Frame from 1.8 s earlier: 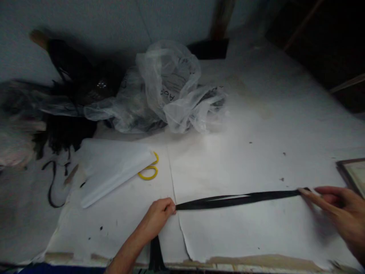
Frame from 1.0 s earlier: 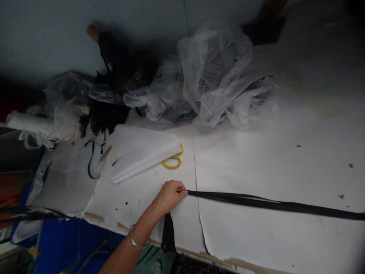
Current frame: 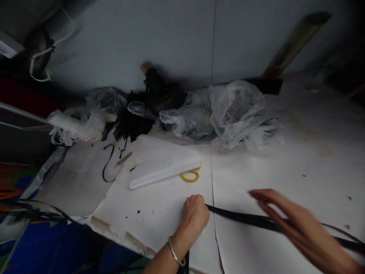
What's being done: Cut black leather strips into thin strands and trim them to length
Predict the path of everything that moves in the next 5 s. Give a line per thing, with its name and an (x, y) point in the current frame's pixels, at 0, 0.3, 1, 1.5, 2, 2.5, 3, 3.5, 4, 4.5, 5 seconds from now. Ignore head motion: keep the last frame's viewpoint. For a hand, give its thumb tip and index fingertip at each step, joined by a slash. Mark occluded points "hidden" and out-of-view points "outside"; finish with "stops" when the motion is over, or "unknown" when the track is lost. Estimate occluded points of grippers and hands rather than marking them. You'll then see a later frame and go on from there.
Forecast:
yellow-handled scissors: (190, 174) (189, 171) (199, 165) (244, 262) (220, 253) (213, 244) (212, 242) (213, 242) (224, 248) outside outside
long bundle of black leather strips: (240, 218) (219, 211) (219, 211) (237, 210) (235, 213) (236, 212) (236, 212) (236, 212) (183, 241) (183, 235) (194, 230)
short bunch of black leather strands: hidden hidden hidden hidden hidden hidden hidden hidden (275, 219) (275, 219) (277, 208)
folded translucent white sheet: (160, 160) (160, 160) (154, 154) (157, 158) stops
left hand: (200, 204)/(203, 206) (198, 202)/(203, 202) (198, 203)/(203, 207) (203, 210)/(203, 213) (205, 215)/(204, 217) (204, 213)/(204, 215) (205, 211)/(204, 212) (205, 211)/(204, 213) (204, 211)/(202, 214) (199, 213)/(196, 217) (242, 234)/(247, 246)
right hand: (262, 206)/(250, 195) (188, 178)/(182, 177) (188, 167)/(188, 162) (233, 255)/(229, 238) (206, 248)/(209, 241) (199, 239)/(204, 232) (198, 233)/(202, 234) (201, 232)/(203, 237) (216, 254)/(220, 234) outside/(284, 236) (259, 210)/(255, 206)

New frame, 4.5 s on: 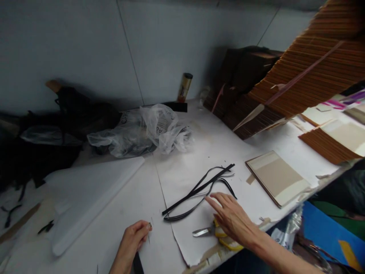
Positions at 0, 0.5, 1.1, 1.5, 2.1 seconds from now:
long bundle of black leather strips: (138, 263) (149, 245) (161, 225) (166, 237) (160, 253)
short bunch of black leather strands: (198, 191) (198, 183) (186, 171) (186, 165) (187, 176)
left hand: (151, 224)/(150, 232) (184, 216)/(189, 223) (172, 182)/(174, 186) (177, 184)/(176, 188) (175, 237)/(165, 219)
right hand: (219, 215)/(205, 200) (192, 192)/(189, 190) (203, 172)/(202, 172) (202, 160)/(196, 156) (170, 234)/(176, 242)

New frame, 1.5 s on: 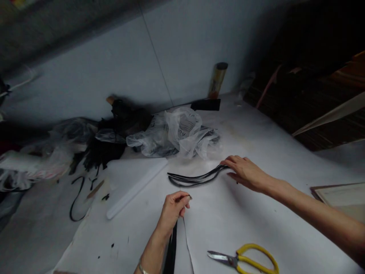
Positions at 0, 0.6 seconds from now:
long bundle of black leather strips: (172, 247) (158, 264)
short bunch of black leather strands: (205, 177) (195, 195)
left hand: (190, 196)/(191, 199) (173, 257)/(170, 231)
right hand: (228, 174)/(220, 167) (168, 252)/(175, 261)

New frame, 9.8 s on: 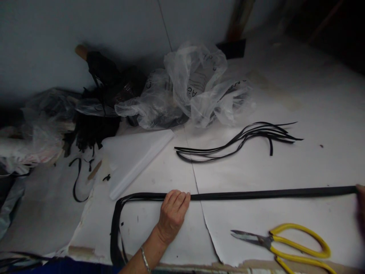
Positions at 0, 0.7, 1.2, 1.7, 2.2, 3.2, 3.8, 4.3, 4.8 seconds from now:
yellow-handled scissors: (282, 245) (282, 245) (283, 248) outside (211, 270) (205, 254) (206, 246) (206, 247) (216, 259)
long bundle of black leather strips: (211, 196) (216, 195) (203, 192) (198, 202) (189, 213) (187, 207) (185, 205) (165, 212) (154, 215)
left hand: (184, 201)/(191, 195) (187, 199)/(193, 198) (186, 200)/(190, 202) (190, 212)/(188, 211) (188, 220)/(186, 221) (187, 213)/(185, 215) (188, 209)/(185, 210) (188, 209)/(185, 210) (172, 209)/(170, 211)

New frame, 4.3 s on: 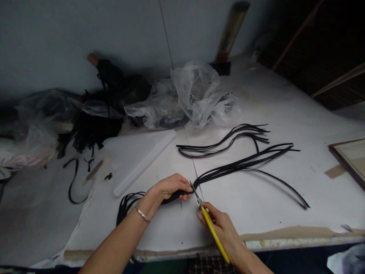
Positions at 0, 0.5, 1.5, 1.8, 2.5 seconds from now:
yellow-handled scissors: (209, 224) (218, 231) (244, 211) stops
long bundle of black leather strips: (174, 196) (163, 202) (185, 191) (167, 215) (165, 206)
short bunch of black leather strands: (245, 164) (245, 164) (244, 164) (243, 167) (224, 145)
left hand: (194, 192)/(191, 194) (179, 195)/(177, 198) (199, 187)/(192, 179) (205, 184)/(205, 182) (186, 161)/(181, 151)
right hand: (197, 214)/(197, 213) (204, 238)/(207, 221) (248, 171)/(242, 162) (249, 169)/(245, 168) (259, 132)/(249, 129)

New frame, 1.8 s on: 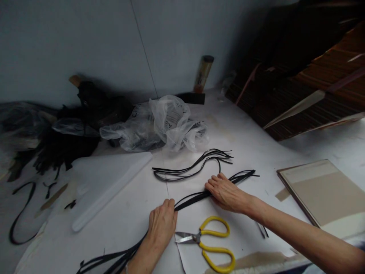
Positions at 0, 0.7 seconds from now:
long bundle of black leather strips: (128, 253) (126, 242)
short bunch of black leather strands: (208, 193) (195, 170)
left hand: (174, 212)/(175, 209) (157, 186)/(155, 175)
right hand: (214, 195)/(211, 193) (222, 159)/(215, 155)

